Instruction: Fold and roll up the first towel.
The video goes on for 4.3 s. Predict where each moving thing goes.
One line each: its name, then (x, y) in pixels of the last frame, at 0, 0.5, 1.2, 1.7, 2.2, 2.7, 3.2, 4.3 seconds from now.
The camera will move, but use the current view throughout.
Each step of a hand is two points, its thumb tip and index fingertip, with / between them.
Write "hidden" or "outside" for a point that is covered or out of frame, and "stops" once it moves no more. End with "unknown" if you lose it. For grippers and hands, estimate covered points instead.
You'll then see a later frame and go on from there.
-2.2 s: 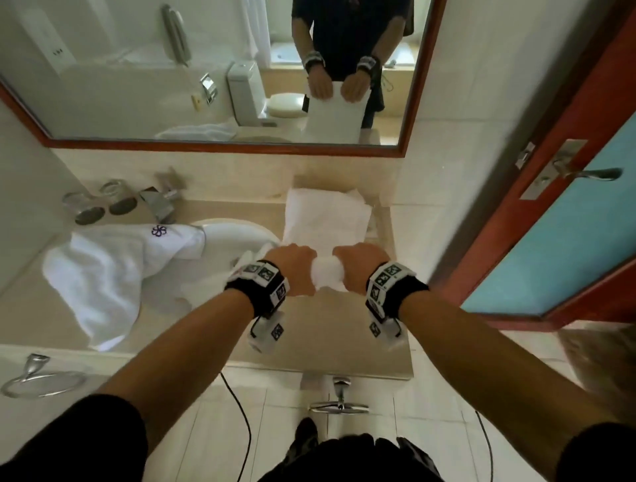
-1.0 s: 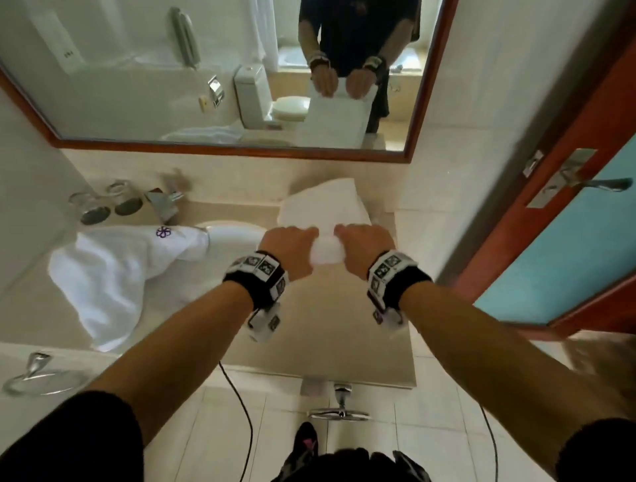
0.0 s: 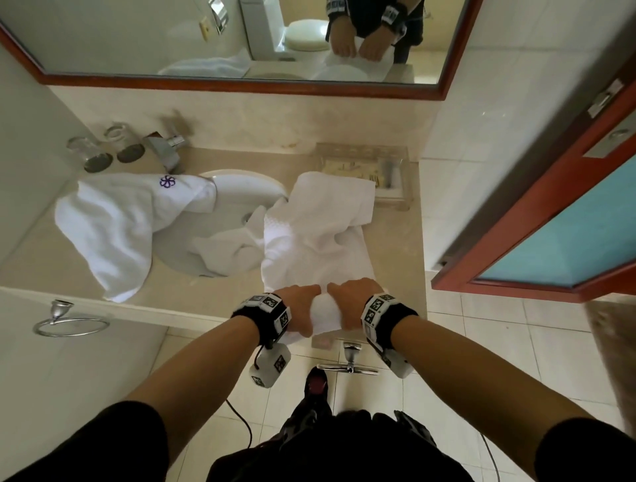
white textured towel: (320, 248) (321, 244) (323, 249) (317, 256) (327, 214) (318, 253) (315, 266) (355, 220)
left hand: (311, 334)/(318, 305) (312, 301)/(312, 280) (301, 323)/(308, 293) (317, 348)/(316, 306) (308, 233)/(321, 214) (318, 334)/(309, 299) (286, 268)/(267, 285) (317, 181)/(319, 186)
right hand: (333, 320)/(331, 297) (336, 304)/(326, 276) (339, 325)/(325, 290) (347, 334)/(343, 317) (345, 247)/(345, 221) (329, 322)/(328, 295) (344, 335)/(338, 308) (384, 290)/(372, 268)

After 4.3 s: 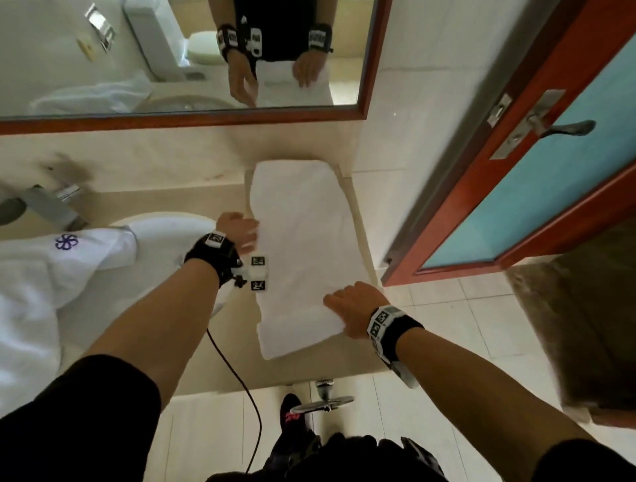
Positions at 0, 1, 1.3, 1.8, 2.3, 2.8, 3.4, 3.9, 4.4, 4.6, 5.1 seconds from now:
white textured towel: (303, 253) (303, 263) (306, 265) (306, 275) (302, 291) (305, 297) (304, 302) (305, 314) (302, 318) (299, 330) (300, 326)
left hand: (254, 219)/(258, 223) (308, 363)/(304, 332) (303, 370)/(301, 325) (307, 372)/(307, 335) (308, 381)/(306, 356) (307, 387)/(306, 351) (305, 371)/(301, 341) (327, 375)/(308, 333) (320, 361)/(303, 324) (323, 361)/(300, 326) (301, 353)/(294, 303)
right hand: (346, 321)/(329, 300) (323, 360)/(310, 319) (319, 366)/(312, 325) (318, 370)/(312, 328) (311, 376)/(312, 338) (316, 387)/(306, 346) (315, 378)/(304, 336) (323, 371)/(327, 362) (316, 365)/(308, 322) (325, 359)/(323, 346) (322, 354)/(304, 309)

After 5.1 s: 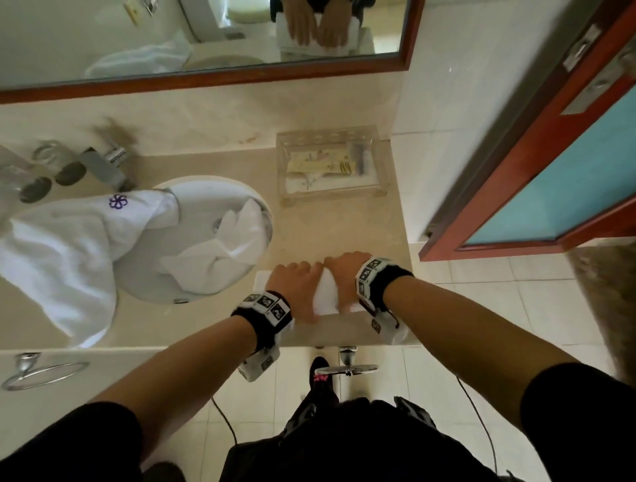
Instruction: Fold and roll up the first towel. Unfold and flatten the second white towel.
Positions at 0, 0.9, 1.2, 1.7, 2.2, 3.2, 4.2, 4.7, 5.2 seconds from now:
white textured towel: (324, 291) (314, 280) (315, 290) (311, 264) (327, 224) (363, 143) (364, 143) (363, 142) (348, 139)
left hand: (323, 317)/(319, 269) (325, 294)/(321, 314) (315, 265)/(328, 284) (312, 245)/(317, 259) (333, 212)/(344, 227) (367, 129)/(353, 152) (366, 140)/(344, 135) (357, 132)/(340, 129) (319, 144)/(312, 139)
right hand: (343, 320)/(330, 275) (346, 309)/(329, 256) (328, 320)/(327, 270) (313, 305)/(331, 249) (322, 248)/(350, 221) (357, 156)/(382, 153) (366, 147)/(380, 130) (371, 136)/(386, 124) (337, 139)/(342, 134)

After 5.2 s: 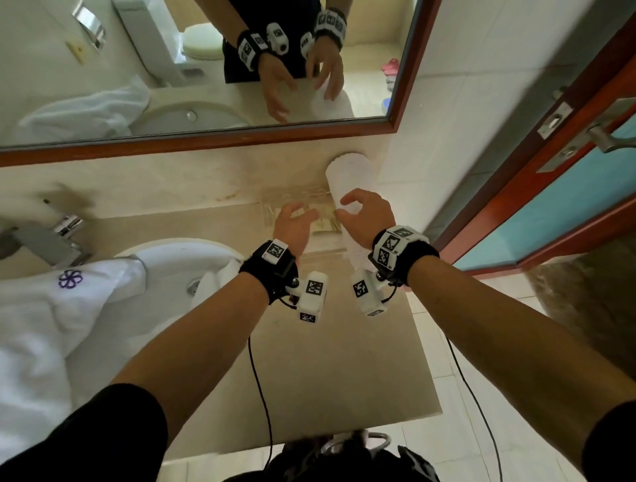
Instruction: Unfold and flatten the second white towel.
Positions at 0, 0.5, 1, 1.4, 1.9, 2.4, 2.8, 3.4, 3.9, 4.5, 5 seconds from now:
white towel with red flower: (214, 284) (214, 284) (214, 284) (215, 327) (198, 325) (192, 305) (208, 291) (249, 290) (222, 262) (162, 129) (225, 108)
left hand: (316, 212)/(305, 204) (172, 350)/(173, 346) (155, 332)/(151, 333) (157, 335)/(152, 334) (162, 342)/(159, 336) (145, 280)/(110, 286) (130, 240)/(157, 242) (235, 244)/(242, 229) (156, 261)/(148, 258) (37, 0)/outside outside/(24, 10)
right hand: (338, 209)/(340, 202) (224, 328)/(225, 318) (197, 315)/(200, 307) (204, 340)/(214, 320) (153, 324)/(159, 317) (154, 312)/(161, 265) (193, 262)/(174, 244) (226, 296)/(240, 267) (262, 185)/(254, 201) outside outside

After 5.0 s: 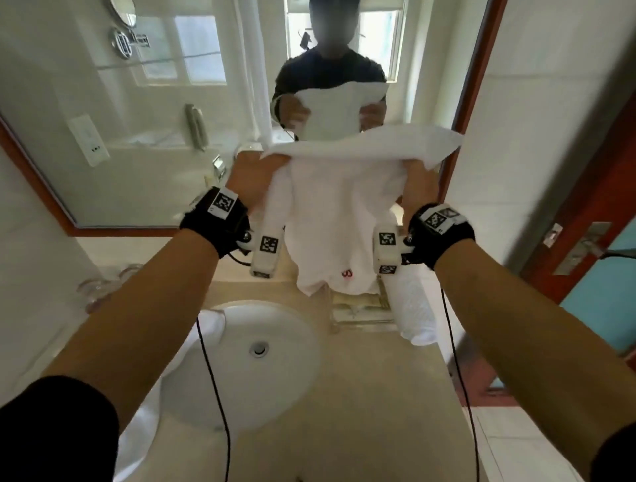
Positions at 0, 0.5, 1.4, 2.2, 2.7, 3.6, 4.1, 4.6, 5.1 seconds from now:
white towel with red flower: (340, 207) (345, 349) (332, 391) (335, 409) (331, 404) (329, 367) (328, 375) (322, 365) (316, 362)
left hand: (291, 154)/(285, 168) (293, 441)/(291, 430) outside outside (273, 397)/(266, 395) (290, 299)/(288, 317) (283, 316)/(283, 318) (262, 292)/(258, 289) (252, 276)/(244, 276)
right hand: (402, 159)/(398, 156) (409, 410)/(407, 396) outside/(412, 479) outside/(400, 480) (346, 376)/(347, 366) (319, 282)/(319, 282) (350, 291)/(355, 284) (357, 274)/(361, 270) (368, 270)/(366, 260)

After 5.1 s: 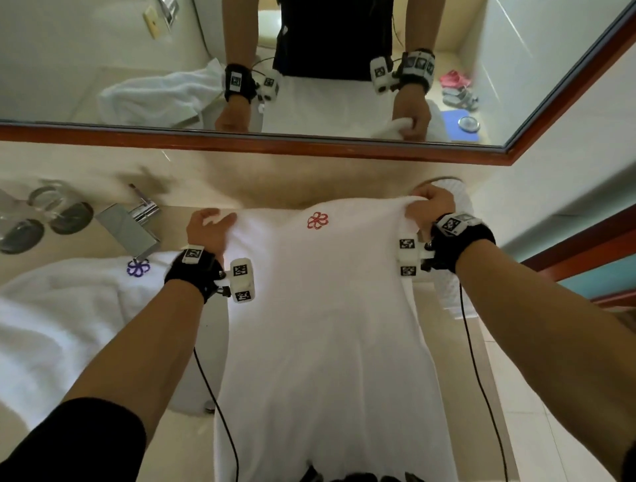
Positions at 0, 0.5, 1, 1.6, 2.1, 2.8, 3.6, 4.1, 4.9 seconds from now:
white towel with red flower: (330, 338) (330, 333) (328, 318) (333, 335) (333, 336) (337, 347) (337, 347) (330, 388) (338, 410)
left hand: (234, 212)/(222, 211) (227, 208)/(225, 197) (212, 196)/(208, 189) (274, 241)/(273, 229) (272, 248)/(261, 226) (273, 259)/(263, 236) outside/(190, 478) outside outside
right hand: (409, 212)/(407, 198) (409, 200)/(418, 183) (418, 201)/(407, 181) (353, 232)/(371, 215) (355, 239)/(380, 219) (354, 248)/(371, 228) (252, 467)/(250, 469) (252, 479)/(249, 471) outside

